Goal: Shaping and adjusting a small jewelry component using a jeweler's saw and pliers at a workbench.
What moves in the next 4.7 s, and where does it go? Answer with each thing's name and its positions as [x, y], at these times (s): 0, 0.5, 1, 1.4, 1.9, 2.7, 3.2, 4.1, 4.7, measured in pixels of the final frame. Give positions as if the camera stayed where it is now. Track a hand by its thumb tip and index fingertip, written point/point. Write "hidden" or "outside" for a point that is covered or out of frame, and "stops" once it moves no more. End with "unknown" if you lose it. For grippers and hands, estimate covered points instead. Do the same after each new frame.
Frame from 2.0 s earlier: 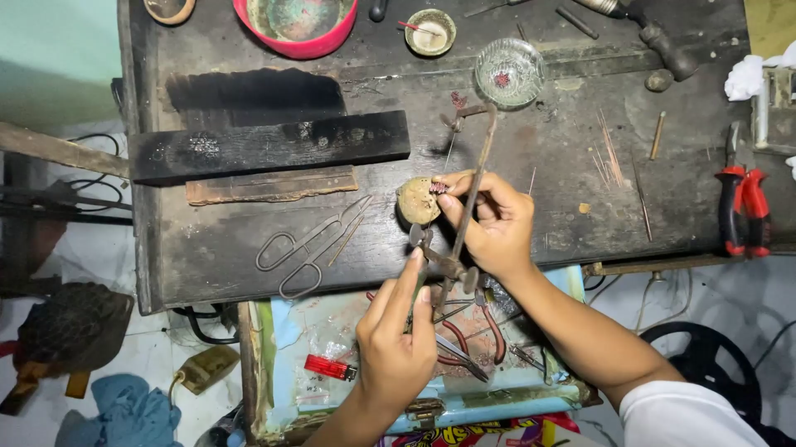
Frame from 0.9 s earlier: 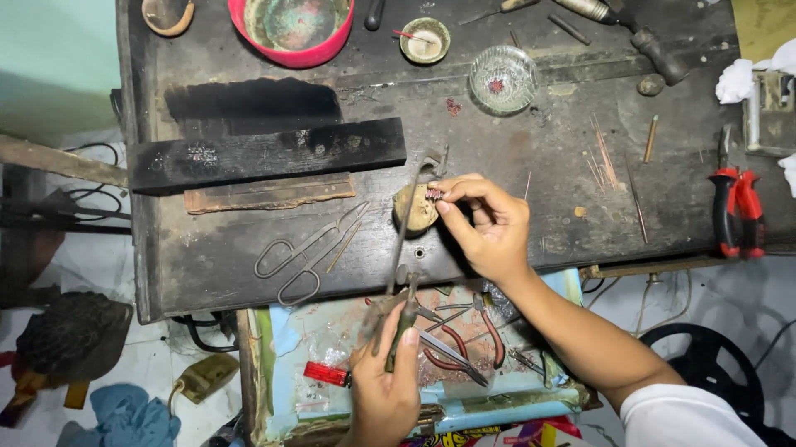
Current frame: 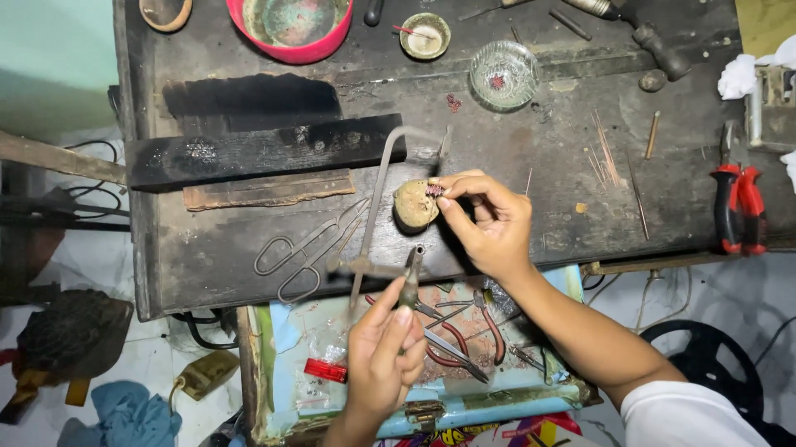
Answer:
jeweler's saw with metal frame: [372, 221] [371, 219] [369, 233] [371, 225] [369, 233] [480, 253] [481, 254] [343, 203] [352, 210]
small ring with red stones: [434, 190] [435, 190] [434, 190] [435, 190] [434, 190] [431, 190] [434, 191] [483, 190] [504, 247]
left hand: [406, 316]/[399, 271] [405, 316]/[401, 271] [404, 328]/[397, 284] [406, 321]/[398, 276] [403, 327]/[395, 284] [414, 324]/[412, 294] [413, 326]/[413, 296] [389, 296]/[384, 258] [399, 288]/[396, 255]
right hand: [442, 197]/[447, 198] [441, 198]/[446, 198] [441, 198]/[445, 198] [441, 198]/[446, 199] [441, 198]/[445, 198] [441, 199]/[448, 197] [442, 199]/[451, 199] [483, 206]/[504, 194] [497, 264]/[542, 256]

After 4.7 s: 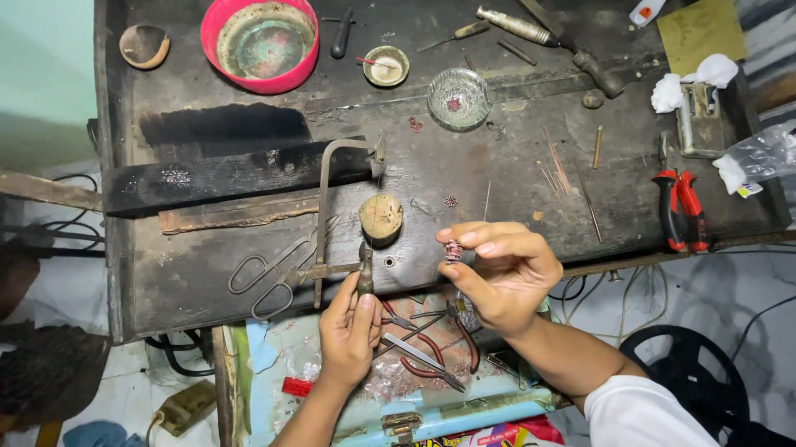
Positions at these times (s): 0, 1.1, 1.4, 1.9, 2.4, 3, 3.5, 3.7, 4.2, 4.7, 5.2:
jeweler's saw with metal frame: [322, 227] [323, 228] [320, 228] [322, 226] [323, 227] [322, 227] [325, 226] [324, 223] [324, 224] [327, 228] [354, 247]
small ring with red stones: [451, 251] [444, 249] [431, 218] [415, 200] [413, 204] [410, 198] [396, 206] stops
left hand: [369, 300]/[366, 269] [369, 298]/[370, 270] [369, 298]/[375, 278] [368, 300]/[365, 267] [368, 299]/[370, 268] [369, 299]/[365, 266] [370, 300]/[368, 266] [368, 301]/[363, 268] [368, 300]/[364, 267] [368, 298]/[380, 283] [365, 306]/[360, 277]
right hand: [447, 267]/[485, 256] [435, 264]/[478, 255] [425, 231]/[445, 220] [418, 212]/[423, 197] [418, 211]/[421, 197] [414, 211]/[417, 191] [399, 214]/[401, 202] [400, 213]/[401, 203] [400, 214]/[403, 200] stops

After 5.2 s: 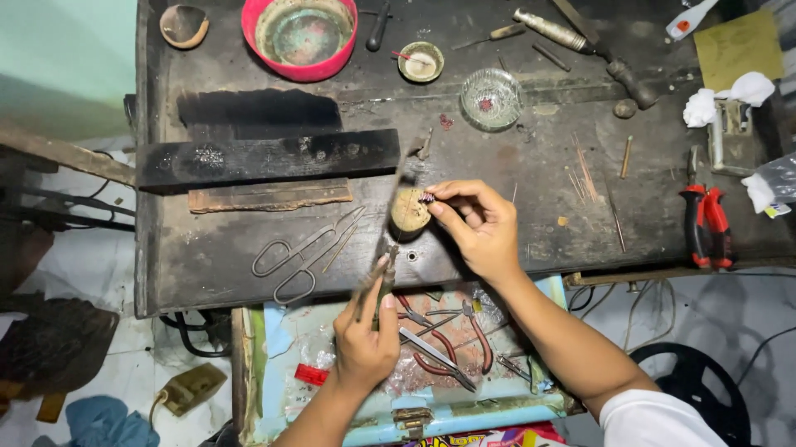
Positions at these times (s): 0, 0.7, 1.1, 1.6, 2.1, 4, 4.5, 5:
jeweler's saw with metal frame: [383, 238] [453, 236] [455, 237] [452, 237] [453, 237] hidden hidden hidden
left hand: [390, 297]/[387, 268] [405, 301]/[404, 268] stops

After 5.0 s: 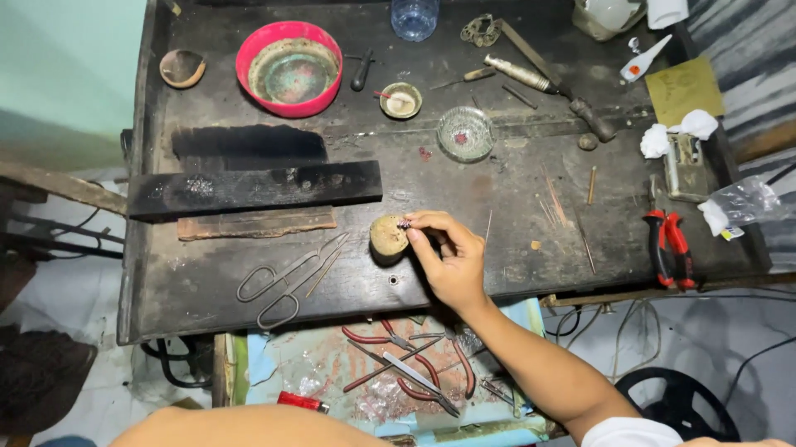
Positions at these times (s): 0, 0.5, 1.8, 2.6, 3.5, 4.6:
jeweler's saw with metal frame: hidden [630, 387] [425, 268] [424, 269] [437, 249] [430, 256]
left hand: outside/[777, 422] [558, 388]/[598, 350] [378, 324]/[376, 294] [379, 324]/[377, 294] [384, 312]/[382, 279] [380, 320]/[379, 285]

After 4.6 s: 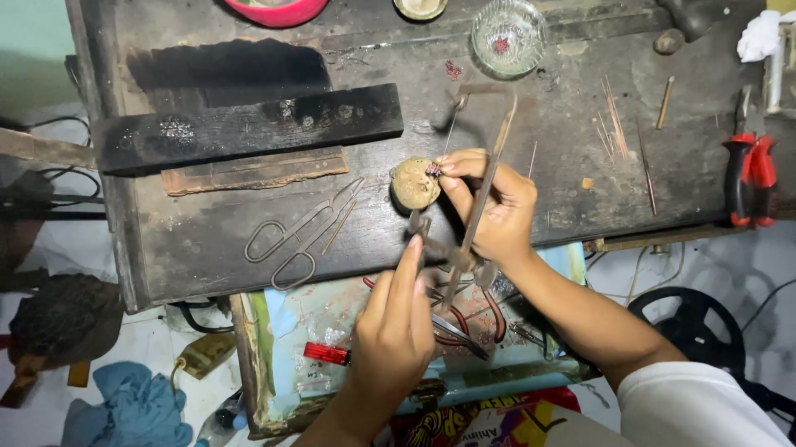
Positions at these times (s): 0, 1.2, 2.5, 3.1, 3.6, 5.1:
jeweler's saw with metal frame: [479, 209] [479, 233] [489, 222] [487, 224] [486, 233] [484, 239]
left hand: [418, 286]/[416, 246] [417, 301]/[413, 300] [412, 297]/[419, 278] [408, 299]/[413, 279] [410, 302]/[413, 306] [404, 318]/[412, 295]

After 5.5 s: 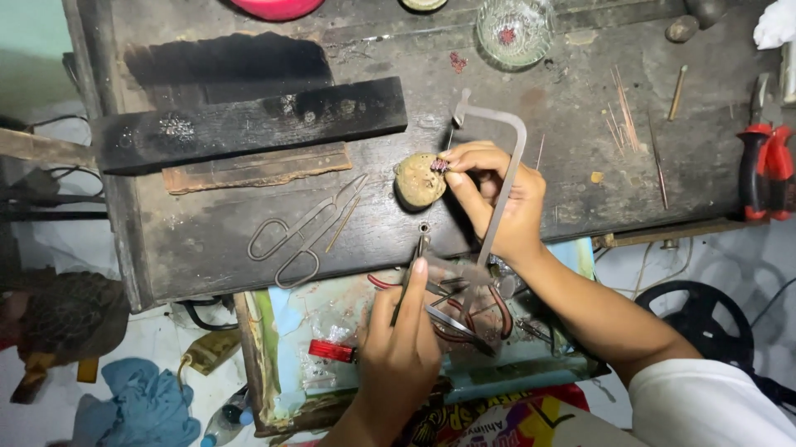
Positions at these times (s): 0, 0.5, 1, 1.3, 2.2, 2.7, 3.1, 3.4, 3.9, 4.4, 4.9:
jeweler's saw with metal frame: [495, 221] [492, 230] [491, 234] [492, 235] [467, 232] [374, 219] [367, 211] [366, 217] [293, 182] [352, 171] [340, 172]
small ring with red stones: [439, 165] [439, 162] [437, 165] [439, 164] [440, 162] [441, 166] [441, 163] [441, 164] [471, 158] [540, 242] [528, 247]
left hand: [414, 302]/[417, 304] [408, 311]/[413, 290] [407, 311]/[414, 281] [411, 311]/[415, 284] [408, 309]/[408, 270] [404, 308]/[402, 265] [402, 306]/[397, 260] [398, 310]/[392, 266] [365, 298]/[372, 253] [393, 252]/[390, 220] [390, 249]/[392, 219]
right hand: [452, 169]/[454, 169] [451, 169]/[455, 169] [451, 170]/[454, 169] [452, 171]/[454, 170] [451, 173]/[455, 169] [453, 172]/[454, 171] [454, 170]/[454, 171] [453, 170]/[455, 171] [479, 167]/[488, 160] [543, 259]/[582, 250] [518, 265]/[568, 261]

